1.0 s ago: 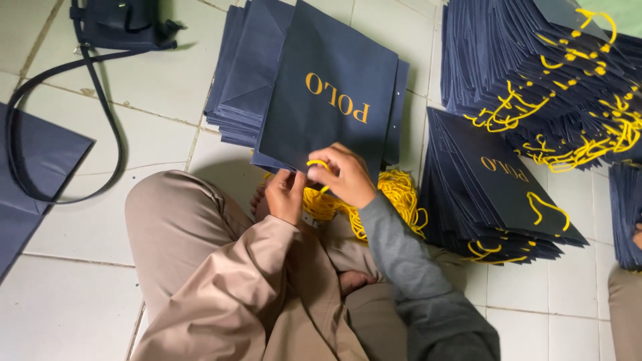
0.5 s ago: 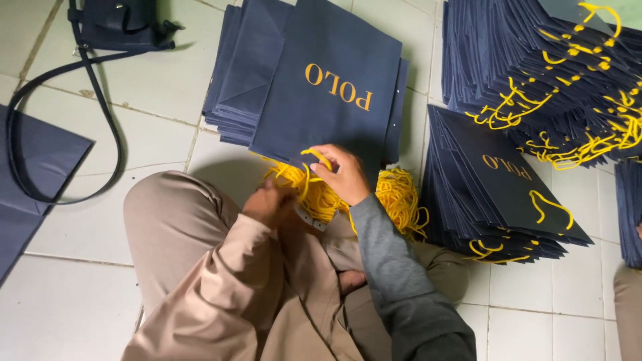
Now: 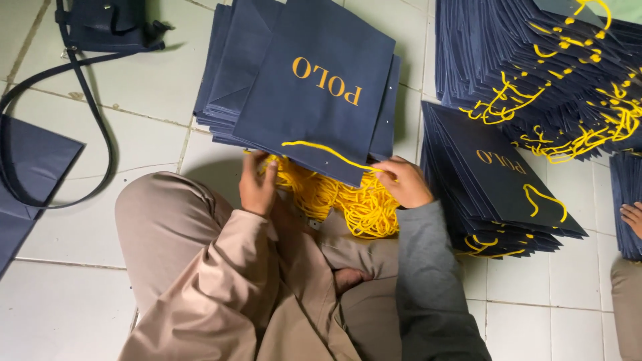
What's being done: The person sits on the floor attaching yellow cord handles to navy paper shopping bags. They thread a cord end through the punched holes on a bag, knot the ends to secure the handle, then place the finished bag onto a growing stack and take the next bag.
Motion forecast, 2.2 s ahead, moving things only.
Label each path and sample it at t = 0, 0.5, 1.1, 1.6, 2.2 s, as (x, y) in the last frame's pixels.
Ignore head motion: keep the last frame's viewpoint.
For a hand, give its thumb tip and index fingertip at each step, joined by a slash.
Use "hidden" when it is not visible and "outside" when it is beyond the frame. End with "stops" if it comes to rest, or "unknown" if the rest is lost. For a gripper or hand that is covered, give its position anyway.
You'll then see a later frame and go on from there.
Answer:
yellow cord handle: (329, 150) (327, 122) (305, 126) (303, 119) (305, 116)
left hand: (275, 160)/(265, 150) (315, 167)/(312, 168) (305, 170)/(305, 167) (307, 170)/(308, 167) (317, 174)/(313, 157)
right hand: (380, 175)/(373, 168) (351, 167)/(352, 161) (328, 167)/(326, 164) (324, 168)/(324, 166) (331, 167)/(331, 164)

